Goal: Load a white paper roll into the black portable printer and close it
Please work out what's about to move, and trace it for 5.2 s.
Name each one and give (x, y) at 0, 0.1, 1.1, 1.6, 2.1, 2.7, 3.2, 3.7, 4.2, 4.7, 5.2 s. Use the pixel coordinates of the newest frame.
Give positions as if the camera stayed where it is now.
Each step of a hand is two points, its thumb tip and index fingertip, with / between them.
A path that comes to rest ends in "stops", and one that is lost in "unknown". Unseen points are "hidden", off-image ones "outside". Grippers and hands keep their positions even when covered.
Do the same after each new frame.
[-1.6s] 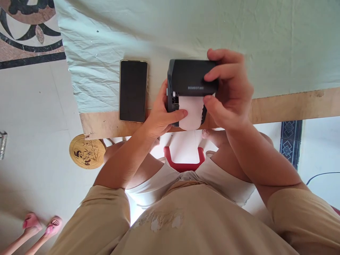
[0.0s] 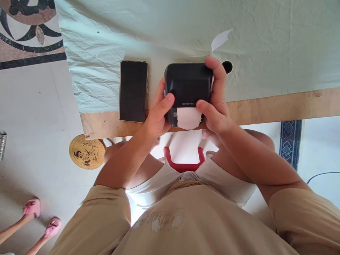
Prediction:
white paper roll with narrow core: hidden hidden hidden hidden (192, 91) (194, 96) (307, 30) (267, 47) (254, 51) (262, 47) (262, 47)
left hand: (173, 88)/(182, 77) (163, 81)/(185, 81) (167, 80)/(181, 83) (162, 76)/(183, 80) (172, 87)/(184, 81) (180, 90)/(186, 82) (177, 87)/(185, 80) (178, 87)/(187, 83) (176, 87)/(185, 82) (171, 86)/(179, 82) (169, 86)/(179, 83)

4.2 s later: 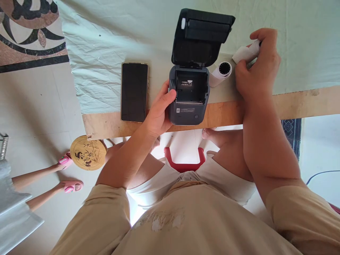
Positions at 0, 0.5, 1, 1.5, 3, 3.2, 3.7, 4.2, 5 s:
white paper roll with narrow core: (250, 52) (256, 49) stops
white paper roll with wide black core: (221, 72) (218, 72) (224, 69) (219, 70) (192, 82) (191, 87) (185, 91) (186, 91) (189, 98)
left hand: (175, 88)/(184, 83) (170, 87)/(178, 83) (168, 87)/(178, 84) (169, 86)/(180, 84) (183, 94)/(181, 80) (183, 93)/(182, 81) (179, 93)/(177, 81) (184, 99)/(177, 85) (185, 103)/(180, 86)
right hand: (247, 64)/(248, 37) (213, 82)/(211, 63) (225, 77)/(235, 42) (222, 75)/(224, 50) (201, 88)/(191, 89) (198, 89)/(190, 91) (190, 103)/(183, 103) unknown

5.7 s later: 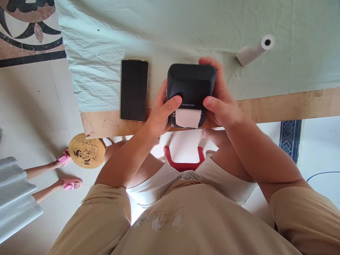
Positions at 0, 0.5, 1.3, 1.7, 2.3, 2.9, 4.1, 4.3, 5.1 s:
black portable printer: (190, 94) (190, 94) (191, 91) (188, 91) (198, 91) (199, 92) (195, 91) stops
white paper roll with wide black core: hidden hidden hidden hidden (202, 90) (204, 95) (234, 65) (230, 65) (229, 65)
left hand: (179, 93)/(182, 79) (180, 92)/(184, 84) (166, 80)/(184, 83) (162, 78)/(184, 80) (181, 84)/(193, 79) (186, 87)/(196, 83) (176, 82)/(192, 85) (176, 83)/(193, 84) (177, 83)/(191, 82)
right hand: (203, 102)/(201, 62) (199, 102)/(200, 63) (206, 95)/(203, 55) (196, 104)/(201, 53) (222, 71)/(231, 80) (199, 102)/(200, 92) (224, 79)/(233, 52) (220, 82)/(227, 53) (245, 65)/(263, 30)

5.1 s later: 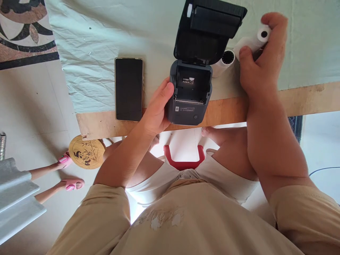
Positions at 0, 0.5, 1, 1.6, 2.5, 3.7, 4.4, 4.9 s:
black portable printer: (191, 89) (191, 89) (190, 89) (187, 90) (184, 87) (190, 85) (183, 87) (179, 87)
white paper roll with narrow core: (256, 40) (281, 40) (248, 56) (194, 82) (182, 91) (189, 97) hidden hidden
left hand: (171, 81)/(186, 80) (172, 82)/(185, 80) (178, 88)/(183, 78) (180, 92)/(182, 77) (180, 95)/(176, 89) (186, 107)/(180, 81) (181, 101)/(173, 82) (164, 82)/(172, 67)
right hand: (243, 61)/(260, 22) (300, 28)/(291, 21) unknown

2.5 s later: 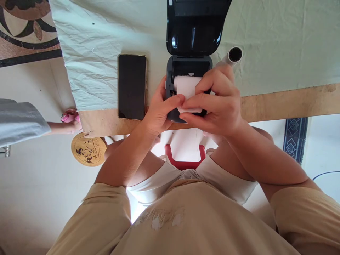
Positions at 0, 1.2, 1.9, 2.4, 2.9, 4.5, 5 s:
black portable printer: (189, 85) (196, 83) (188, 85) (184, 84) (187, 85) (189, 88) (192, 87)
white paper roll with narrow core: (188, 89) (195, 95) hidden hidden hidden hidden hidden
left hand: (184, 94)/(180, 87) (191, 106)/(185, 79) (186, 100)/(177, 79) (169, 79)/(177, 64) (174, 84)/(175, 67) (165, 80)/(177, 71) (166, 73)/(183, 72)
right hand: (185, 109)/(186, 108) (229, 72)/(217, 70) (203, 89)/(201, 83) (203, 94)/(206, 47) (200, 97)/(206, 50) unknown

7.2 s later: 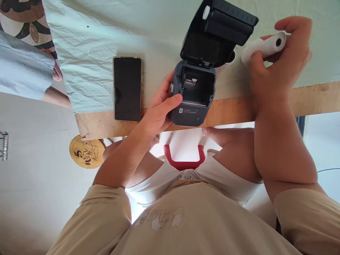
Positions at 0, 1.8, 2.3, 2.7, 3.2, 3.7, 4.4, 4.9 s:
black portable printer: (193, 89) (187, 91) (188, 91) (187, 90) (187, 89) (189, 90) (188, 91) (187, 92)
white paper roll with narrow core: (265, 47) (258, 49) stops
white paper roll with wide black core: (229, 59) hidden (196, 81) (189, 90) (187, 91) (189, 94) hidden hidden
left hand: (182, 93)/(185, 73) (174, 92)/(177, 77) (177, 92)/(178, 74) (174, 91)/(178, 75) (185, 103)/(177, 77) (186, 105)/(178, 74) (186, 105)/(178, 76) (177, 93)/(180, 82)

